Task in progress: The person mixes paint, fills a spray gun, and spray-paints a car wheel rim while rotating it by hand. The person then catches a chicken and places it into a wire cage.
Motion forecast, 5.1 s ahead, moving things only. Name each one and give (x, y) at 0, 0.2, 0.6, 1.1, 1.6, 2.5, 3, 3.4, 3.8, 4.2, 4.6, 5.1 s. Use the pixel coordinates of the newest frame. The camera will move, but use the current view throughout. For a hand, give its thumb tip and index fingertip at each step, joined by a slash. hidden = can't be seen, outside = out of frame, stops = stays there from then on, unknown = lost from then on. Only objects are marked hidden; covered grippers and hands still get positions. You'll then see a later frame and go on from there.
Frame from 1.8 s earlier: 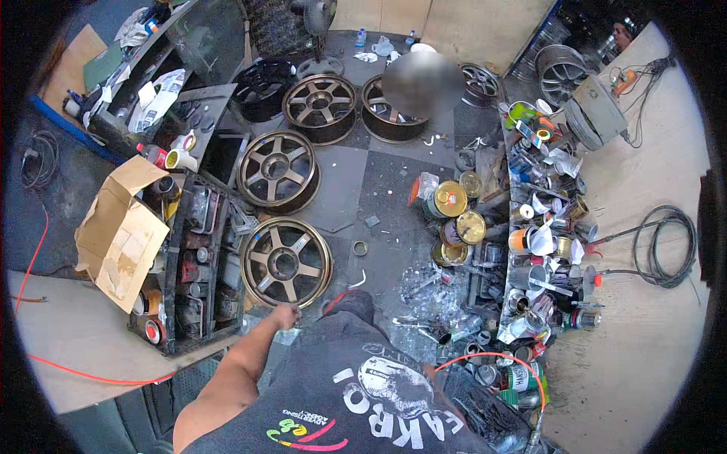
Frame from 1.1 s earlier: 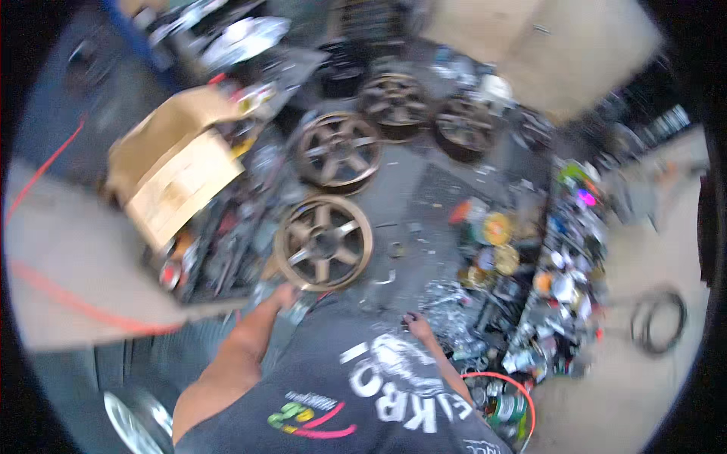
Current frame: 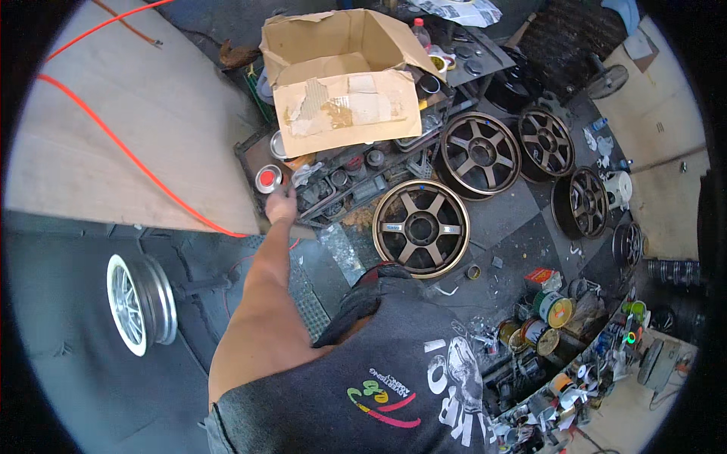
small metal can with orange label: (269, 180) (267, 175) (269, 164) (462, 259) (492, 359) (465, 445) outside outside outside outside outside (413, 425)
red plastic cap: (267, 177) (266, 176) (265, 164) (457, 252) (471, 332) (476, 451) outside outside outside outside hidden hidden
left hand: (292, 187)/(285, 188) (282, 181)/(251, 166) (286, 172)/(262, 164) (452, 272)/(473, 243) (493, 353)/(506, 359) outside outside outside outside outside outside (420, 431)/(420, 426)
right hand: (457, 333)/(458, 334) (460, 337)/(461, 337) (463, 329)/(466, 329) (463, 292)/(487, 280) (475, 362)/(509, 356) (448, 440)/(475, 441) outside outside outside outside outside (411, 430)/(410, 431)

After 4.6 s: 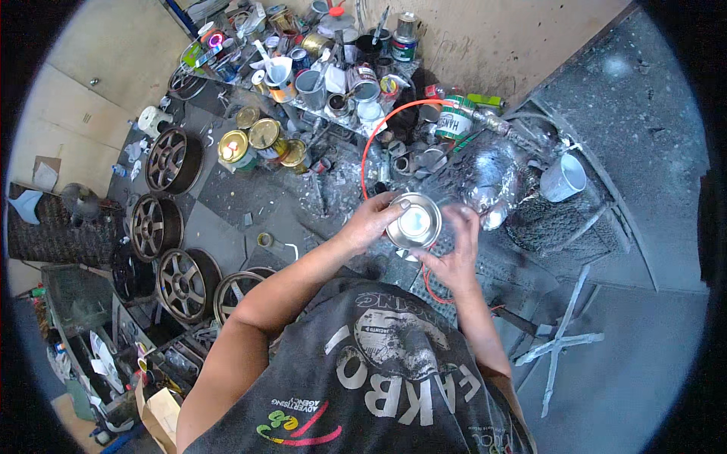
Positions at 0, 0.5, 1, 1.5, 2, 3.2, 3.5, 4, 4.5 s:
small metal can with orange label: (413, 222) (406, 271) (404, 271) (400, 273) (397, 259) (602, 194) (601, 186) (607, 192) (466, 248)
red plastic cap: hidden hidden hidden hidden hidden (377, 245) (377, 246) (388, 241) (452, 242)
left hand: (404, 203)/(410, 201) (405, 264)/(408, 255) (405, 260)/(405, 259) (398, 260)/(403, 258) (388, 246)/(388, 243) (387, 251)/(382, 240) (383, 253)/(381, 242) (395, 250)/(393, 241) (449, 260)/(465, 228)
right hand: (414, 250)/(448, 207) (405, 281)/(409, 277) (404, 293)/(406, 287) (465, 261)/(457, 265) (422, 233)/(443, 214) (590, 205)/(630, 192) (593, 196)/(626, 179) (594, 197)/(620, 193) (447, 276)/(482, 232)

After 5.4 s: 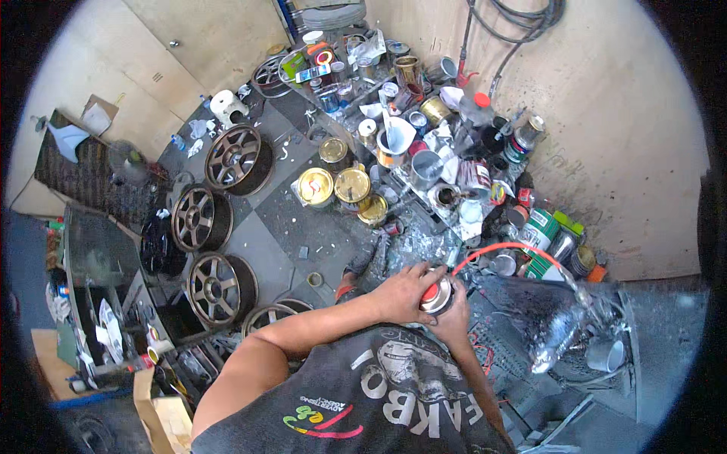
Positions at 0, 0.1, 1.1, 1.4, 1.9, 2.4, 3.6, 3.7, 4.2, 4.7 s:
small metal can with orange label: (436, 295) (414, 262) (382, 105) (382, 104) (382, 104) (382, 104) (382, 104) (382, 104) hidden hidden
red plastic cap: (429, 292) (407, 257) (379, 103) (379, 103) (379, 103) (379, 103) (379, 103) (379, 103) hidden hidden
spray gun with paint cup: (602, 331) (602, 331) (602, 331) (602, 331) (602, 331) (608, 342) (436, 415) (432, 426) outside outside
orange air hose: (500, 246) (500, 246) (500, 246) (500, 246) (500, 246) (500, 246) (382, 407) (378, 418) (371, 431) (371, 432)
left hand: (430, 318)/(444, 266) (405, 277)/(415, 229) (379, 110)/(378, 82) (367, 108)/(360, 84) (316, 218)/(315, 206) (302, 287)/(303, 281) (424, 415)/(475, 411) (420, 424)/(464, 423) outside (438, 431)/(433, 427)
right hand: (418, 310)/(450, 277) (395, 278)/(426, 244) (391, 315)/(406, 319) (446, 313)/(455, 321) (596, 306)/(591, 323) (593, 320)/(591, 322) (412, 379)/(424, 377) (406, 387)/(419, 388) (409, 441)/(420, 443) (409, 453)/(423, 453)

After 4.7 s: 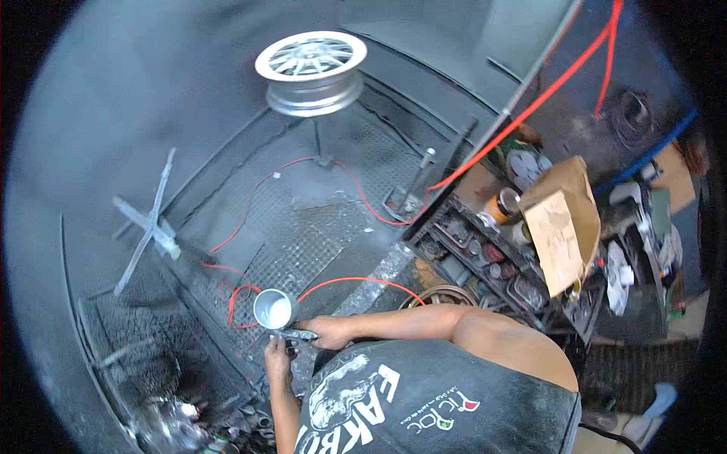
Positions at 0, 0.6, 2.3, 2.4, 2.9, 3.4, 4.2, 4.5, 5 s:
spray gun with paint cup: (282, 326) (246, 322) (220, 315) (200, 320) (163, 372) (161, 357) (272, 65) (338, 23) (322, 18)
orange air hose: (354, 279) (344, 281) (341, 276) (334, 274) (246, 341) (233, 342) (329, 193) (352, 164) (309, 130)
left hand: (282, 337)/(288, 336) (253, 331)/(257, 329) (295, 343)/(292, 331) (286, 338)/(278, 325) (290, 354)/(282, 336) (270, 352)/(257, 333) (290, 199)/(311, 201) (301, 160)/(317, 170) (274, 68)/(278, 67)
right hand: (314, 342)/(295, 330) (276, 346)/(267, 333) (262, 340)/(246, 328) (244, 345)/(231, 336) (221, 379)/(209, 357) (215, 369)/(208, 353) (293, 111)/(281, 97) (343, 49)/(340, 45) (325, 44)/(325, 42)

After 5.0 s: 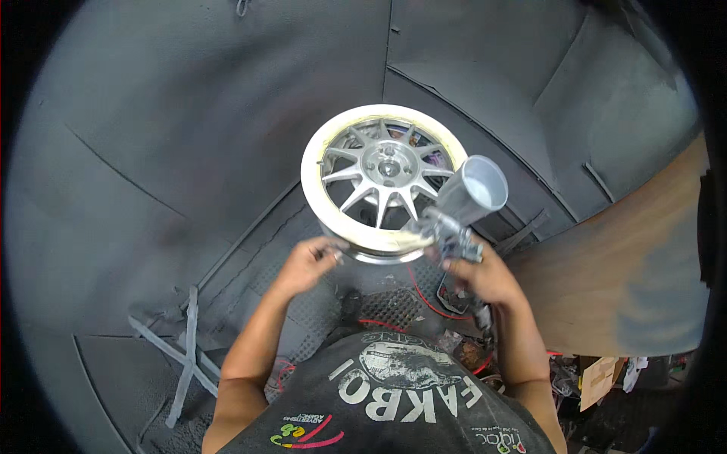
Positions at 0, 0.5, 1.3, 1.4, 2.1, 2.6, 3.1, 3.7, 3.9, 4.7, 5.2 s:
spray gun with paint cup: (454, 221) (465, 138) (480, 207) (499, 209) (542, 209) (516, 168) (535, 214) (552, 186) (549, 183) (561, 192) (562, 196)
orange air hose: (392, 326) (396, 272) (480, 343) (488, 354) (495, 372) (456, 346) (498, 348) (539, 333) (525, 327) (527, 340) (541, 323)
left hand: (340, 257)/(345, 248) (344, 174)/(351, 168) (396, 302)/(414, 309) (389, 318)/(401, 321) (335, 265)/(338, 266) (312, 207)/(318, 206) (354, 254)/(358, 255) (356, 265)/(356, 262) (359, 266)/(358, 263) (349, 258)/(356, 261) (311, 234)/(316, 237)
right hand: (445, 264)/(440, 242) (448, 169)/(450, 151) (463, 247)/(464, 221) (485, 244)/(484, 228) (522, 247)/(525, 228) (494, 208)/(505, 201) (524, 254)/(525, 245) (546, 226)/(545, 219) (539, 224)/(538, 215) (548, 219)/(548, 221) (552, 224)/(547, 222)

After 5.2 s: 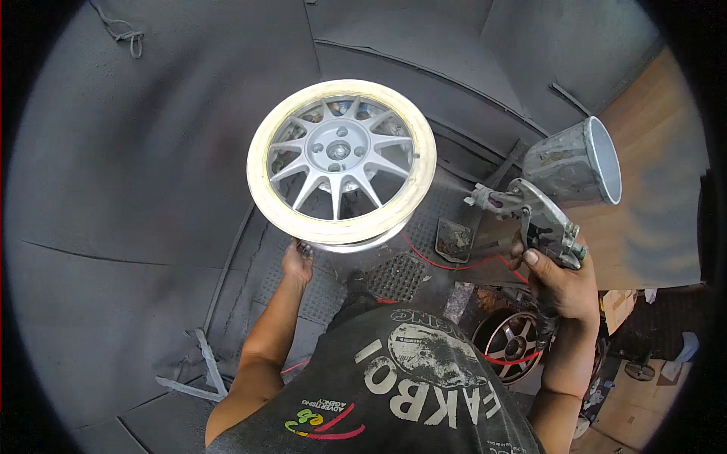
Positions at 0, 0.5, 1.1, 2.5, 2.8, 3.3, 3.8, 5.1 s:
spray gun with paint cup: (543, 209) (545, 202) (546, 208) (541, 202) (539, 217) (534, 212) (493, 267) (489, 259)
orange air hose: (508, 362) (504, 355) (462, 323) (459, 322) (461, 321) (501, 358) (503, 375) (494, 371)
left hand: (293, 238)/(299, 239) (321, 248)/(331, 250) (315, 244)/(325, 245) (288, 231)/(294, 227) (292, 236)/(298, 232) (307, 238)/(307, 235) (312, 236)/(314, 234) (330, 247)/(333, 245)
right hand: (528, 250)/(525, 238) (527, 240)/(531, 230) (527, 244)/(528, 232) (523, 238)/(524, 227) (523, 254)/(524, 246) (517, 249)/(516, 233) (487, 316)/(479, 281) (482, 306)/(481, 284)

